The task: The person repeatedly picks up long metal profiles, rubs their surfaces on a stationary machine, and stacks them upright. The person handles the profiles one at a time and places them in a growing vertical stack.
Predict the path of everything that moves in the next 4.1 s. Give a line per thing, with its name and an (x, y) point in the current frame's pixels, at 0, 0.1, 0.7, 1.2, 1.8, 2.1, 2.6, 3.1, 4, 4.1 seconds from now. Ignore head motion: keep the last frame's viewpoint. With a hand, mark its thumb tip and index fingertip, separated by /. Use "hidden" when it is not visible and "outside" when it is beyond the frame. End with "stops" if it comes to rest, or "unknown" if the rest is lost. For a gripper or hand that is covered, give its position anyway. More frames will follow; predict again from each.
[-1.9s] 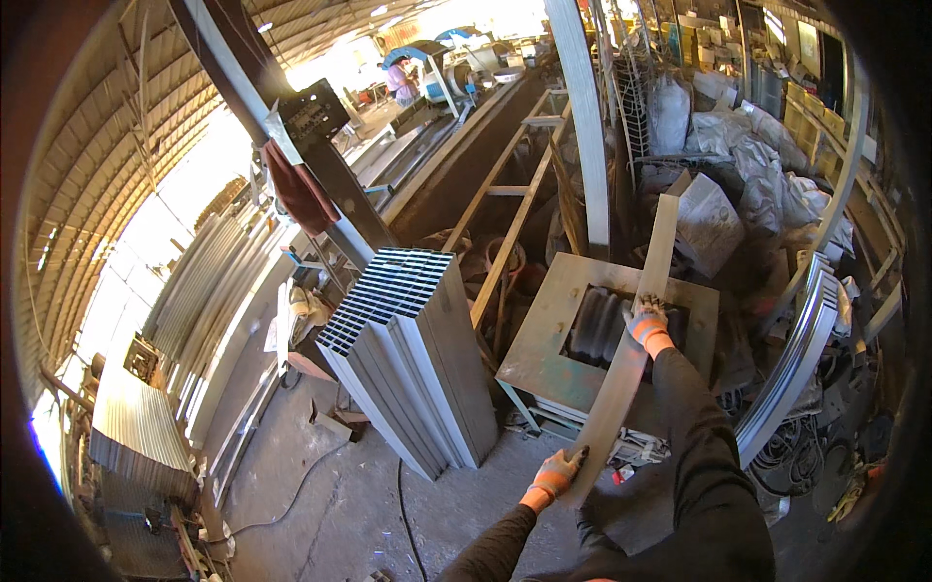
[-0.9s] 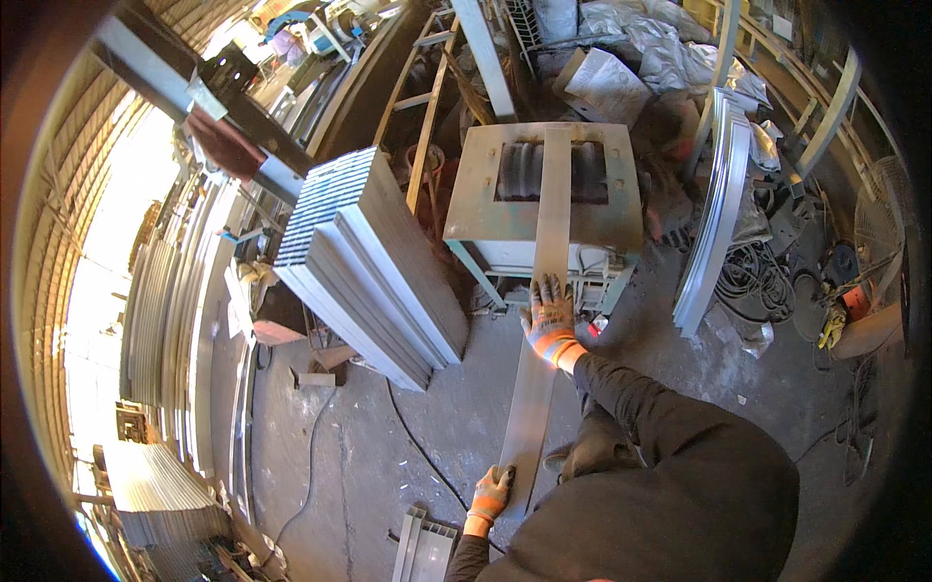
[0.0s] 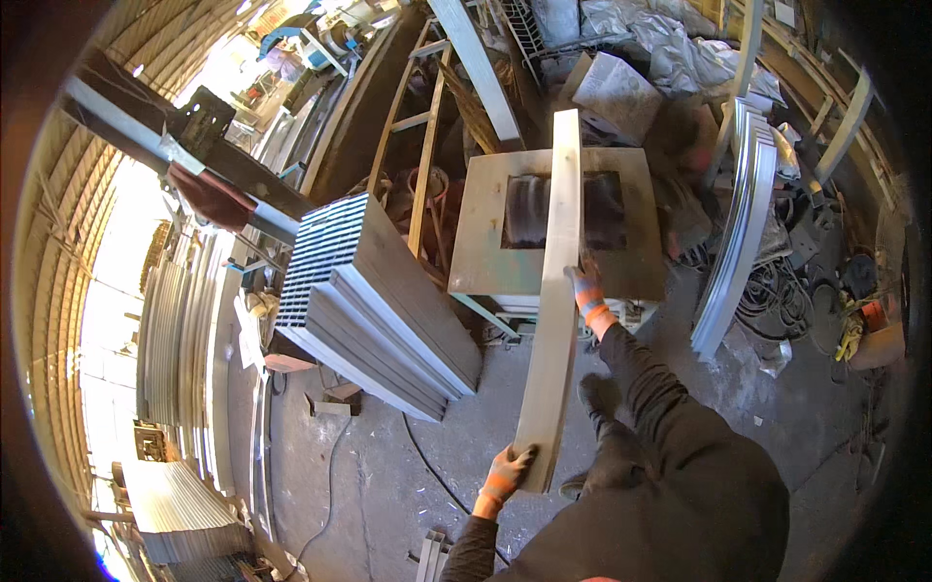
long silver metal profile: (558, 306) (559, 297) (564, 256) (549, 389) (487, 521) (343, 556) (476, 396) (566, 305) (554, 363) (554, 368)
left hand: (525, 451)/(523, 447) (537, 432)/(530, 430) (551, 385)/(547, 380) (517, 530)/(514, 522) outside outside (482, 551)/(465, 545) (534, 431)/(528, 428) (521, 481)/(518, 484) (520, 490)/(518, 492)
right hand: (562, 277)/(566, 256) (566, 255)/(571, 234) (544, 227)/(548, 208) (527, 369)/(535, 344) (497, 517)/(464, 504) (356, 565)/(334, 549) (478, 344)/(474, 321) (542, 243)/(556, 214) (531, 305)/(548, 269) (530, 316)/(548, 280)

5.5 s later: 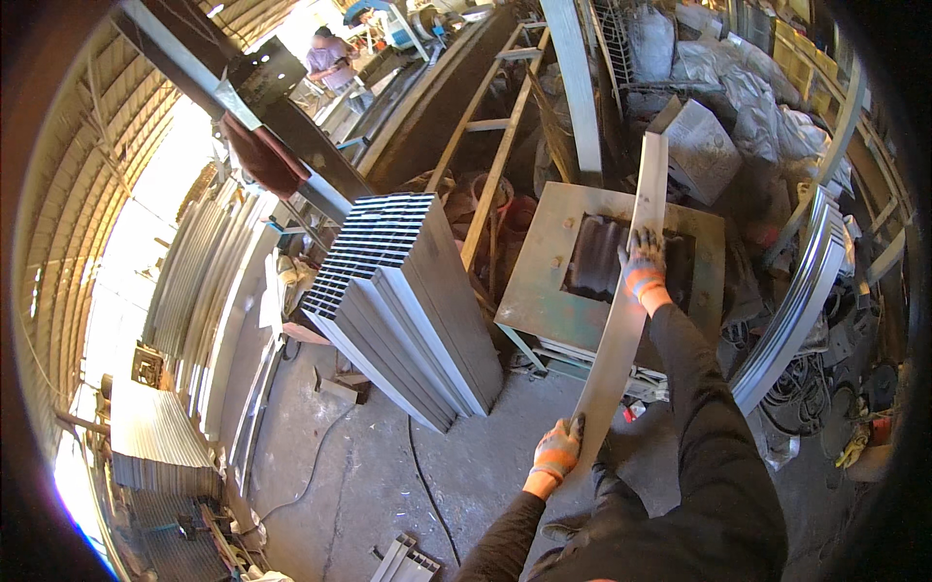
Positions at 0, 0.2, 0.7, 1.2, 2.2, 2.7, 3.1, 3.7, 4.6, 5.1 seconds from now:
long silver metal profile: (628, 317) (616, 355) (564, 461) (540, 492) (485, 397) (410, 376) (411, 372) (415, 343) (404, 337) (436, 343)
left hand: (579, 421)/(568, 430) (557, 464)/(549, 470) (479, 570)/(477, 562) outside (485, 439)/(452, 404) (434, 401)/(409, 391) (432, 389)/(411, 391) (443, 364)/(439, 373) (434, 363)/(441, 361) (424, 367)/(440, 369)
right hand: (621, 252)/(637, 232) (614, 290)/(631, 269) (550, 430)/(576, 404) (565, 439)/(570, 430) (557, 341)/(556, 317) (395, 365)/(395, 351) (396, 369)/(398, 358) (408, 327)/(414, 312) (377, 299)/(365, 288) (378, 306)/(367, 291)

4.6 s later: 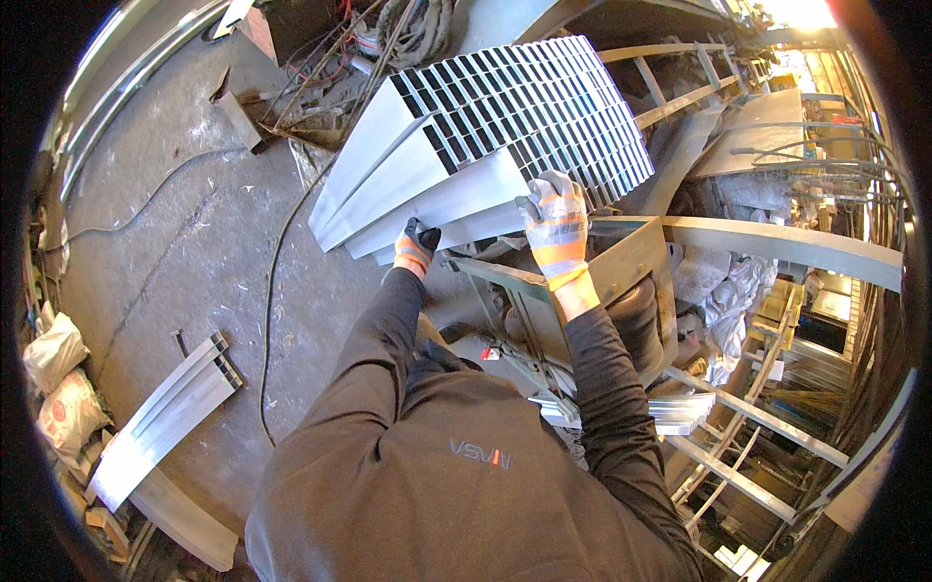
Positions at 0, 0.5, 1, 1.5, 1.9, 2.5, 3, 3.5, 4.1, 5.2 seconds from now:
long silver metal profile: hidden hidden hidden (616, 417) (616, 417) (624, 412) (573, 455) (563, 459) (592, 430) (578, 304)
left hand: (412, 217)/(421, 221) (407, 221)/(412, 228) (400, 332)/(392, 330) (534, 436)/(534, 424) (641, 460)/(650, 451) (682, 441)/(694, 438) (626, 523)/(635, 525) (597, 553)/(617, 555) (409, 521)/(395, 496) (562, 392)/(540, 379)
right hand: (524, 204)/(531, 182) (528, 226)/(542, 204) (486, 435)/(490, 436) (450, 496)/(446, 496) (468, 505)/(465, 501) (544, 511)/(546, 509) (588, 500)/(612, 491) (590, 524)/(604, 516) (655, 522)/(669, 517) (660, 298)/(677, 295)

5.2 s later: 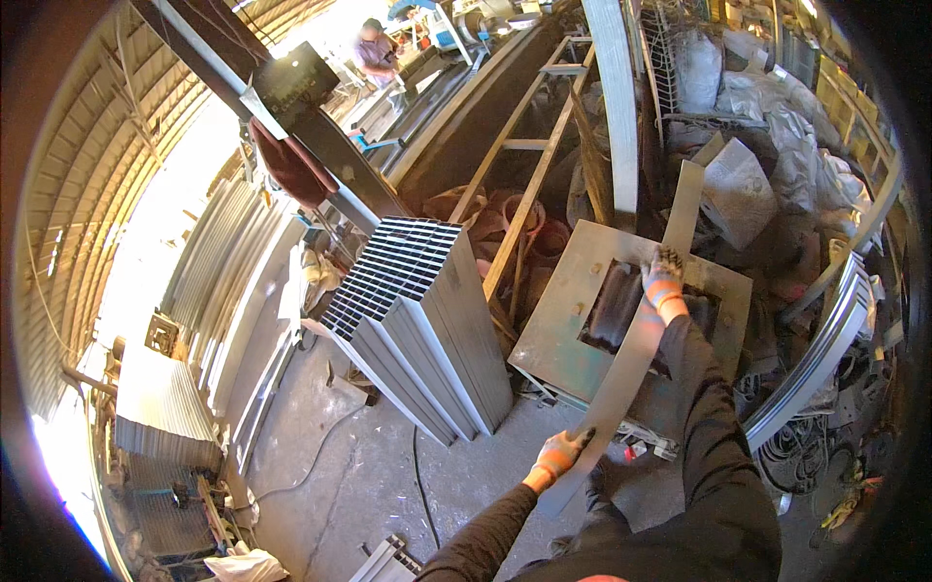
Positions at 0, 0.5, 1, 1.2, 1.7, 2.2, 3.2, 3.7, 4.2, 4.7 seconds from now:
long silver metal profile: (638, 346) (636, 367) (577, 447) (559, 468) (572, 454) (653, 330) (536, 475) (582, 424) (634, 345) (610, 403)
left hand: (591, 436)/(576, 439) (572, 474)/(576, 465) (486, 553)/(482, 547) (461, 576)/(459, 572) (473, 579)/(465, 557) (581, 449)/(571, 425) outside (483, 556)/(485, 549) (587, 429)/(566, 433) (534, 522)/(523, 517)
right hand: (644, 268)/(659, 246) (639, 296)/(657, 275) (573, 411)/(598, 388) (543, 454)/(569, 432) (574, 412)/(589, 389) (648, 259)/(662, 242) (523, 475)/(553, 455) (606, 394)/(627, 373) (643, 273)/(659, 258) (616, 358)/(636, 336)

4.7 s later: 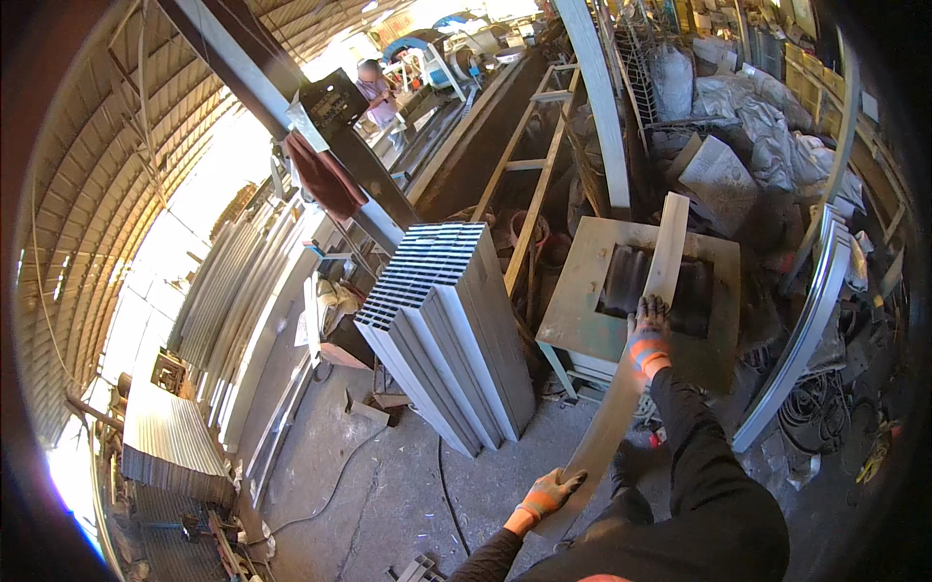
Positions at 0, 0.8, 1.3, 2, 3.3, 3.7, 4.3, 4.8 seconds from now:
long silver metal profile: (631, 378) (589, 445) (645, 302) (574, 453) (301, 504) (556, 442) (641, 354) (652, 321)
left hand: (583, 475)/(569, 479) (511, 576)/(497, 562) (609, 414)/(595, 399) (507, 579)/(496, 566) outside outside (584, 464)/(572, 462) (608, 401)/(599, 414)
right hand: (632, 317)/(645, 297) (578, 419)/(605, 389) (651, 248)/(658, 232) (580, 410)/(599, 383) (388, 551)/(370, 522) (563, 431)/(568, 422) (641, 289)/(653, 275) (652, 256)/(662, 241)

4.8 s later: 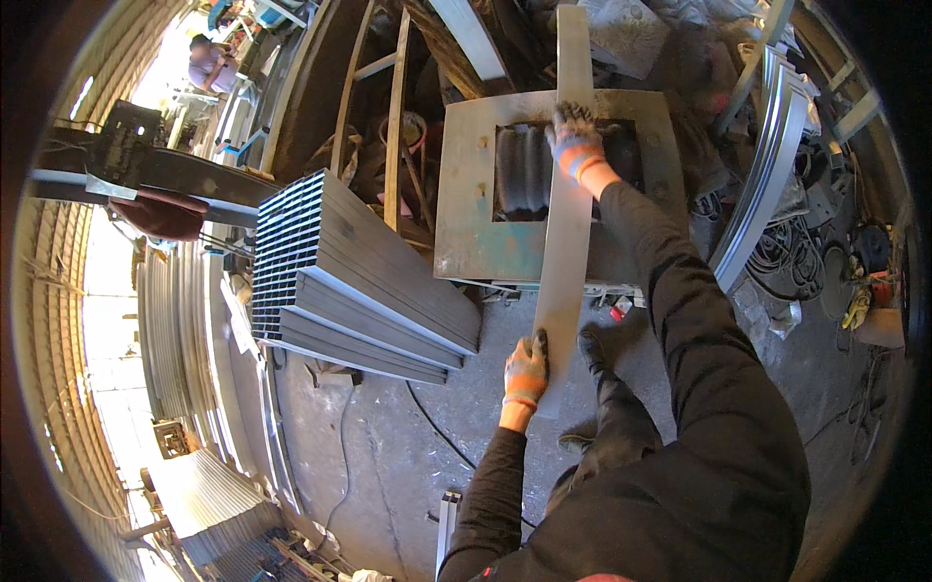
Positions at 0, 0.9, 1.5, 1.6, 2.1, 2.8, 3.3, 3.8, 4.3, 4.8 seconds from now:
long silver metal profile: (569, 218) (550, 425) (554, 239) (561, 215) (562, 300) (547, 418) (558, 285) (571, 243) (559, 377) (552, 405)
left hand: (540, 336)/(536, 348) (515, 538)/(509, 537) (555, 398)/(531, 380) (559, 375)/(534, 354) (551, 459)/(529, 443) (512, 556)/(499, 543) (539, 436)/(525, 433) (558, 390)/(541, 392) (528, 509)/(519, 503) (529, 542)/(512, 529)
right hand: (547, 132)/(556, 110) (528, 402)/(540, 370) (542, 140)/(548, 110) (547, 121)/(552, 94) (554, 207)/(558, 173) (539, 397)/(553, 366) (551, 197)/(551, 164) (535, 161)/(552, 136) (528, 329)/(546, 295) (527, 376)/(539, 339)

